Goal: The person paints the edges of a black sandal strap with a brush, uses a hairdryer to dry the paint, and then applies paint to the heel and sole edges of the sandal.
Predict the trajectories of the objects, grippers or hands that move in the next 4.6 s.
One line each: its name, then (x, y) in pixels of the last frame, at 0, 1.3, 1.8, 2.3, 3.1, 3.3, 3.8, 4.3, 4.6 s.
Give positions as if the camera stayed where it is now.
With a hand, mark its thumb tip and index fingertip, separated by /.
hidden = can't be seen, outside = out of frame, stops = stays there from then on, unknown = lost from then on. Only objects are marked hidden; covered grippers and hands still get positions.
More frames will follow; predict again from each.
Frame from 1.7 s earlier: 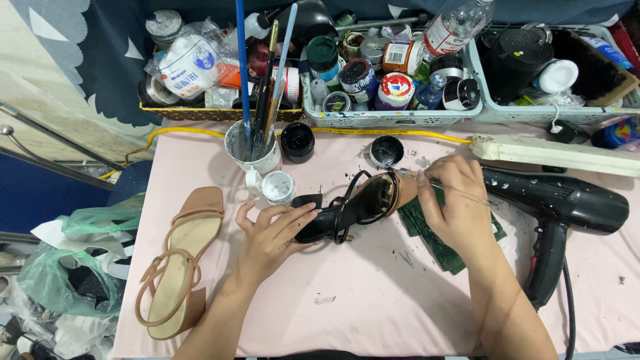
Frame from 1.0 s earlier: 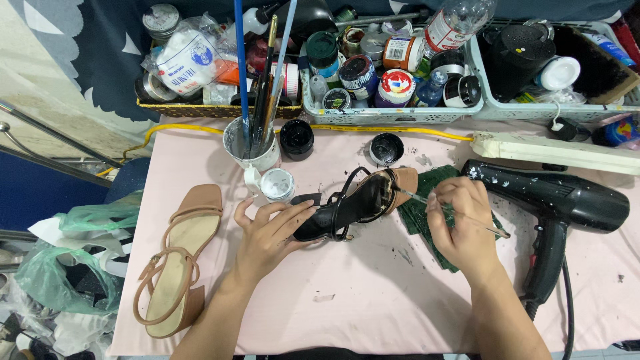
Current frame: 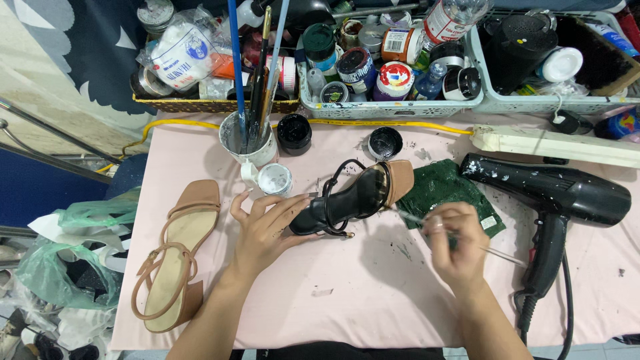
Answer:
thin clear-handled paintbrush: (455, 235) (437, 230) (448, 228) (435, 229) (431, 218) (429, 220) stops
right hand: (436, 215)/(441, 222) (416, 221)/(424, 224) (433, 215)/(440, 222) (421, 211)/(428, 221) (418, 205)/(423, 211) (415, 206)/(423, 213) stops

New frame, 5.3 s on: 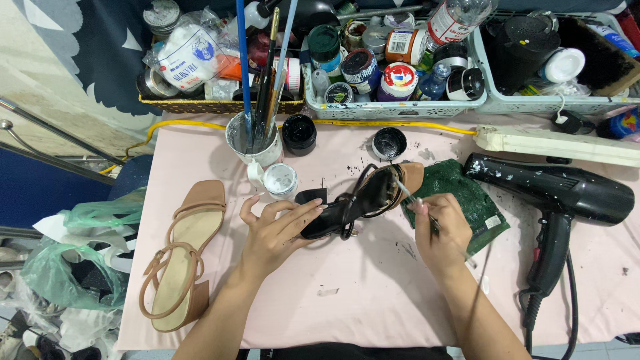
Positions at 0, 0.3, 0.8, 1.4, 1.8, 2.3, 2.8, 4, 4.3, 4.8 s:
thin clear-handled paintbrush: (433, 222) (436, 224) (426, 218) (458, 206) (498, 203) (476, 230) (451, 235) (443, 235) (445, 232) (435, 229)
left hand: (317, 240)/(319, 208) (316, 240)/(319, 205) (319, 241)/(317, 205) (322, 239)/(312, 199) (321, 236)/(306, 196) stops
right hand: (420, 201)/(429, 211) (421, 201)/(427, 210) (413, 203)/(419, 211) (468, 211)/(474, 216) (490, 196)/(505, 202) (459, 215)/(466, 223) (430, 222)/(440, 223) (424, 223)/(434, 227) (426, 221)/(437, 223) (416, 217)/(424, 220)

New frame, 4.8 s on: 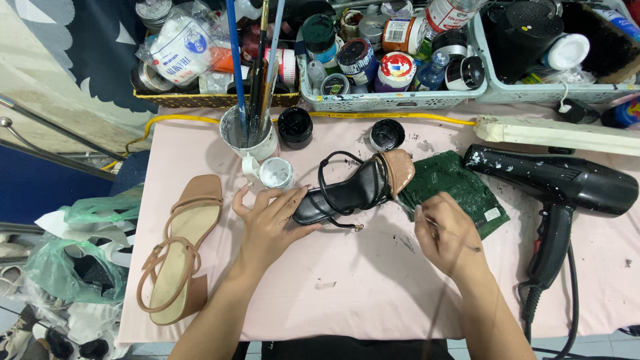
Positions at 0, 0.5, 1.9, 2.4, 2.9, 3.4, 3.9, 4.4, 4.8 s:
thin clear-handled paintbrush: (434, 223) (441, 218) (416, 186) (415, 213) (405, 206) (492, 202) (451, 227) stops
black hairdryer: (560, 183) (560, 183) (560, 183) (560, 183) (560, 183) (560, 183) (562, 185) (582, 180) (525, 145)
left hand: (320, 227)/(302, 188) (321, 232)/(304, 194) (322, 230)/(313, 196) (323, 232)/(312, 195) (323, 233)/(312, 196) (321, 232)/(309, 195) (321, 231)/(306, 193) stops
right hand: (414, 211)/(422, 214) (424, 202)/(434, 207) (406, 180)/(414, 176) (403, 200)/(414, 202) (397, 197)/(411, 199) (486, 184)/(495, 181) (540, 228)/(580, 224) (549, 236)/(570, 237) (527, 204)/(555, 180)

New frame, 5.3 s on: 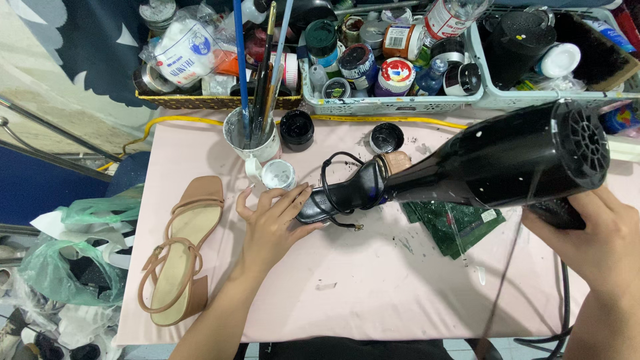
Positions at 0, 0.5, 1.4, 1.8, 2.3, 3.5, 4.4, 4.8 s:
black hairdryer: (520, 158) (520, 170) (519, 157) (505, 137) (513, 148) (520, 163) (522, 169) (502, 170)
left hand: (322, 227)/(307, 189) (323, 226)/(308, 190) (323, 225)/(307, 188) (323, 235)/(313, 195) (324, 239)/(317, 200) (324, 237)/(317, 199) (323, 237)/(315, 197) (322, 231)/(314, 195)
right hand: (526, 211)/(545, 188) (531, 220)/(547, 203) (529, 204)/(550, 182) (517, 185)/(536, 161) (520, 194)/(541, 173) (530, 209)/(544, 191) (527, 213)/(542, 197) (496, 208)/(523, 193)

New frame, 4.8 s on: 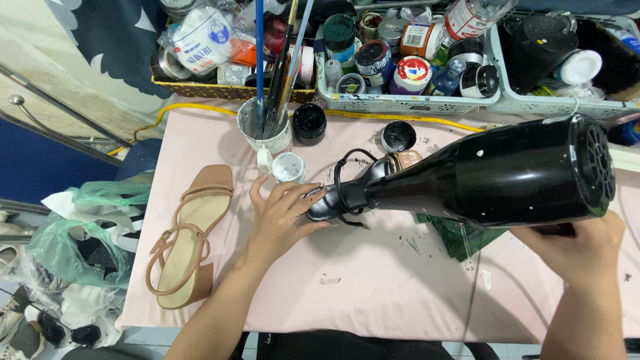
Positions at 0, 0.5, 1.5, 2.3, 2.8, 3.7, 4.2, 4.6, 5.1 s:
black and tan strappy sandal: (355, 190) (349, 188) (360, 186) (360, 184) (365, 185) (361, 189) (380, 194) (386, 185) (365, 176)
thin clear-handled paintbrush: (465, 242) (465, 242) (465, 242) (465, 242) (465, 242) (519, 213) (530, 213) (579, 229) (626, 236)
black hairdryer: (515, 175) (523, 166) (548, 157) (539, 192) (542, 185) stops
left hand: (329, 227)/(323, 190) (314, 208)/(316, 191) (316, 206)/(317, 189) (319, 212)/(318, 188) (329, 211)/(324, 181) (319, 227)/(306, 180) (340, 241)/(358, 228) (348, 273)/(366, 255) (329, 239)/(327, 220)
right hand: (507, 213)/(535, 200) (514, 211)/(536, 200) (538, 208)/(560, 186) (526, 233)/(528, 238) (467, 225)/(486, 205) (492, 210)/(472, 199) (475, 211)/(485, 190) (535, 213)/(520, 197) (555, 191)/(555, 177)

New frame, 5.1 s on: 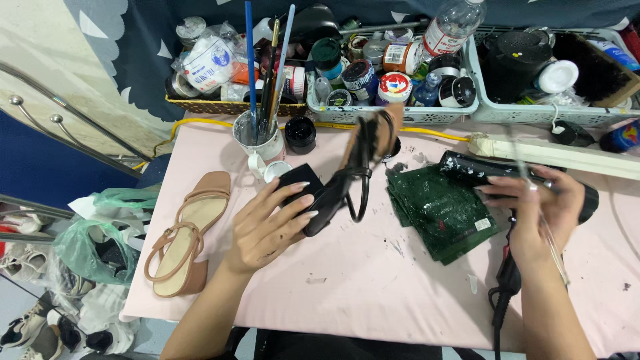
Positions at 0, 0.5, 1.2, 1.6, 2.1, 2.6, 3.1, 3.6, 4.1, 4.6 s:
black and tan strappy sandal: (345, 175) (347, 177) (344, 181) (344, 182) (345, 183) (346, 183) (346, 183) (334, 181) (335, 184) (341, 197)
thin clear-handled paintbrush: (538, 208) (435, 149) (438, 136) (452, 198) (444, 221) (460, 194) (451, 190) (499, 189) (501, 193) (516, 189)
small open jar of black paint: (391, 147) (391, 147) (403, 159) stops
left hand: (313, 233)/(309, 214) (334, 243)/(342, 233) (343, 243)/(354, 236) (338, 246)/(354, 241) (335, 246)/(353, 242) (334, 246)/(352, 242) (334, 246)/(352, 244) (331, 237)/(331, 208) (336, 238)/(344, 227) (349, 265)/(355, 245)
right hand: (531, 191)/(533, 178) (408, 153)/(417, 146) (417, 142)/(429, 141) (468, 203)/(476, 204) (434, 229)/(445, 227) (453, 201)/(462, 205) (438, 198)/(448, 197) (495, 183)/(505, 190) (501, 182)/(507, 193) (500, 176)/(511, 183)

